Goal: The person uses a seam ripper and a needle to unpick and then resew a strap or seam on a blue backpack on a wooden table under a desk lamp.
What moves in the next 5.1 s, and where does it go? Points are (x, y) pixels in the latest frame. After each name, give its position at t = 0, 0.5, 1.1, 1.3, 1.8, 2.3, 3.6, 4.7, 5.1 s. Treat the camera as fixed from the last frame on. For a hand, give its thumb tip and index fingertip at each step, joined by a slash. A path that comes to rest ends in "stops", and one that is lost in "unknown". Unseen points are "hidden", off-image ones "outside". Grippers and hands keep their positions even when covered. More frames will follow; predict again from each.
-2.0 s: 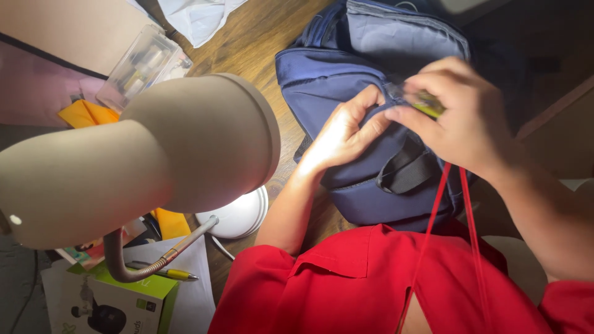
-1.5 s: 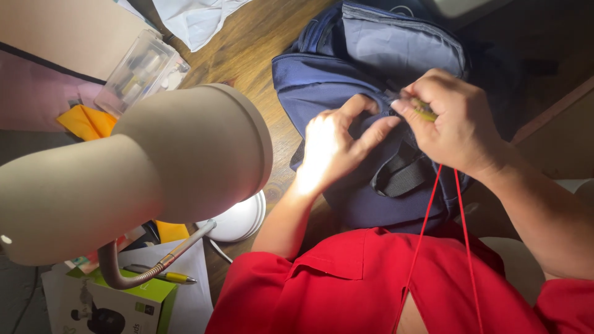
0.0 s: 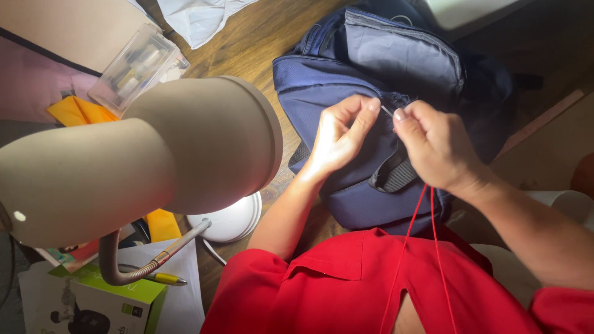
yellow-green thread snips: (399, 119) (390, 126) (389, 119) (391, 118) (392, 114) (396, 113) (409, 105) (384, 115) (389, 121)
left hand: (375, 103)/(378, 122) (372, 103)/(375, 117) (373, 108)/(382, 118) (372, 107)/(380, 119) (374, 106)/(381, 118) (376, 108)/(382, 119) (363, 113)/(370, 130) (364, 110)/(373, 123) (349, 101)/(360, 115)
right hand: (400, 112)/(400, 131) (390, 122)/(396, 124) (388, 116)/(396, 124) (392, 116)/(396, 129) (394, 110)/(397, 134) (398, 104)/(398, 134) (387, 102)/(390, 114) (381, 112)/(395, 118) (370, 113)/(387, 114)

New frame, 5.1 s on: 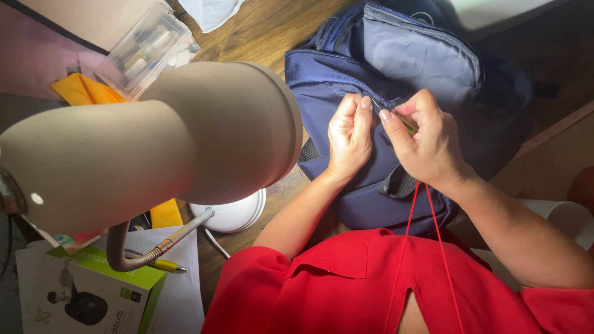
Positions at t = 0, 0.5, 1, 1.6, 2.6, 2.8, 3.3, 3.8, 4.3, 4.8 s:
navy blue backpack: (394, 98) (390, 99) (390, 100) (390, 100) (390, 99) (391, 97) (392, 96) (395, 98) (405, 102) (410, 102)
yellow-green thread snips: (404, 122) (407, 123) (400, 120) (402, 115) (396, 109) (392, 108) (398, 113) (396, 112) (392, 110) (416, 118)
left hand: (364, 100)/(374, 115) (368, 104)/(378, 115) (369, 105)/(373, 119) (369, 105)/(374, 120) (372, 106)/(382, 117) (369, 104)/(379, 116) (371, 104)/(380, 116) (367, 104)/(377, 115) (369, 103)/(370, 118) (382, 101)/(368, 122)
right hand: (386, 113)/(402, 115) (394, 104)/(402, 121) (399, 118)/(411, 128) (400, 110)/(414, 127) (392, 104)/(404, 125) (387, 103)/(398, 119) (388, 101)/(399, 119) (392, 101)/(400, 119) (387, 105)/(404, 124) (382, 120)/(404, 110)

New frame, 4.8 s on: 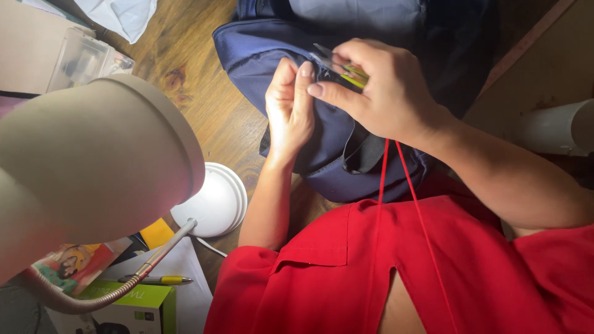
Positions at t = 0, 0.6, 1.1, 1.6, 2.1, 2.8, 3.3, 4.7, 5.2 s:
navy blue backpack: (339, 58) (328, 49) (342, 59) (366, 81) (350, 82) (359, 87) (343, 86) (348, 75) (341, 74)
yellow-green thread snips: (349, 74) (362, 38) (419, 119) (435, 107) (416, 112) (444, 89) (437, 111) (396, 110) (409, 124)
left hand: (305, 67)/(301, 93) (298, 67)/(306, 79) (325, 78)/(329, 84) (376, 125)/(347, 92) (409, 190)/(356, 149) (376, 129)/(375, 123) (341, 132)/(350, 99) (367, 105)/(355, 54) (368, 105)/(353, 55)
right hand: (312, 88)/(336, 68) (337, 36)/(356, 45) (384, 120)/(409, 96) (408, 97)/(417, 106) (381, 106)/(392, 119) (410, 87)/(413, 102) (405, 114)/(415, 118) (390, 97)/(391, 96) (396, 100)/(388, 111)

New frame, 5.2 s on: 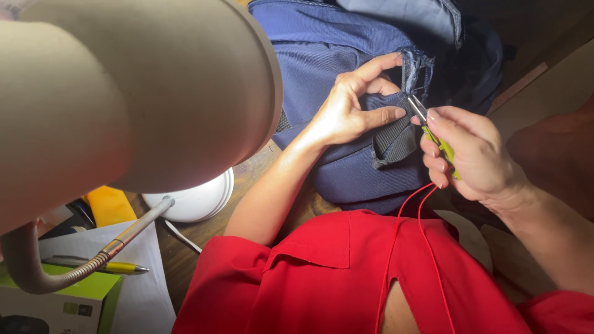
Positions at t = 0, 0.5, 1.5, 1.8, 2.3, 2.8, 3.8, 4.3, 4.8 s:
yellow-green thread snips: (435, 138) (426, 131) (428, 132) (430, 132) (429, 95) (452, 94) (429, 155) (424, 153) (415, 149)
left hand: (403, 112)/(404, 61) (401, 116)/(401, 62) (398, 120)/(399, 63) (398, 120)/(400, 64) (404, 124)/(396, 73) (409, 125)/(408, 100) (395, 121)/(414, 94) (393, 119)/(414, 91) (395, 111)/(410, 88)
right hand: (430, 113)/(415, 123) (415, 109)/(414, 127) (410, 106)/(419, 140) (414, 111)/(423, 145) (406, 83)/(418, 93) (418, 78)/(436, 91) (428, 131)/(418, 151) (427, 127)/(416, 144) (423, 118)/(404, 135)

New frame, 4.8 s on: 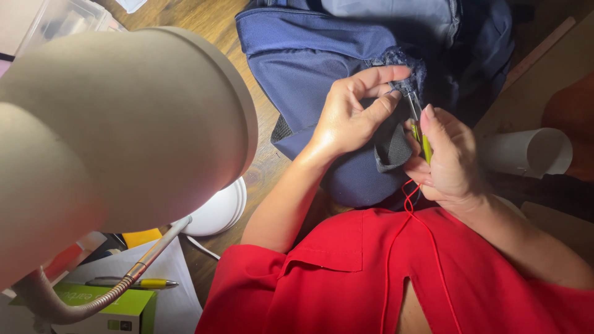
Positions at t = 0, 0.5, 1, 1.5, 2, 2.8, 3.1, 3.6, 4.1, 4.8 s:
navy blue backpack: (377, 71) (376, 69) (382, 71) (378, 51) (383, 56) (382, 63) stops
yellow-green thread snips: (421, 137) (435, 124) (428, 108) (417, 55) (455, 98) (427, 116) (429, 122) (419, 108) (416, 122) (431, 109)
left hand: (394, 100)/(407, 74) (397, 94)/(406, 68) (397, 102)/(391, 88) (373, 69)/(376, 69) (404, 86)/(393, 81) (397, 72)/(389, 100) (397, 89)/(404, 85) (399, 86)/(403, 82) (396, 84)/(403, 82) (398, 80)/(403, 85)
right hand: (426, 104)/(408, 124) (434, 90)/(430, 125) (415, 88)/(420, 98) (389, 41)/(397, 60) (449, 102)/(445, 84) (424, 103)/(422, 114) (424, 101)/(420, 113) (417, 105)/(425, 108) (416, 122)/(432, 119) (431, 104)/(438, 110)

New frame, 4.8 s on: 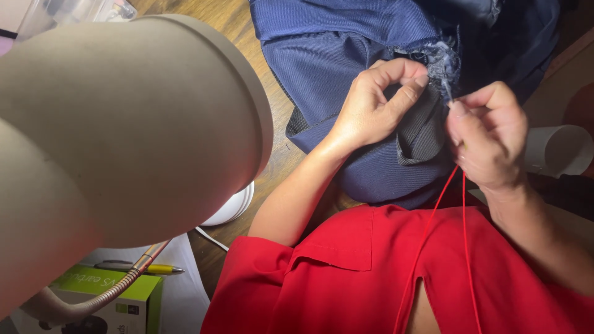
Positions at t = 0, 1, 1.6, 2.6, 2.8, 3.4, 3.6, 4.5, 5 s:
navy blue backpack: (404, 60) (466, 96) (406, 134) (359, 54) (358, 56) (367, 60) (370, 61) (373, 69) (374, 75)
yellow-green thread snips: (455, 111) (520, 162) (579, 67) (482, 43) (535, 44) (506, 74) (508, 95) (502, 110) (490, 111)
left hand: (421, 79)/(426, 84) (454, 146)/(451, 149) (416, 149)/(414, 180) (426, 87)/(400, 89) (427, 84)/(402, 78) (439, 86)/(401, 88) (439, 85)/(426, 83) (438, 65)/(413, 108) (444, 76)/(392, 108)
right hand: (455, 106)/(463, 112) (492, 161)/(509, 172) (508, 68)/(579, 84) (431, 43)/(467, 41) (467, 46)/(502, 41) (466, 79)/(480, 53) (467, 97)/(474, 69) (482, 118)/(495, 103) (472, 115)/(491, 105)

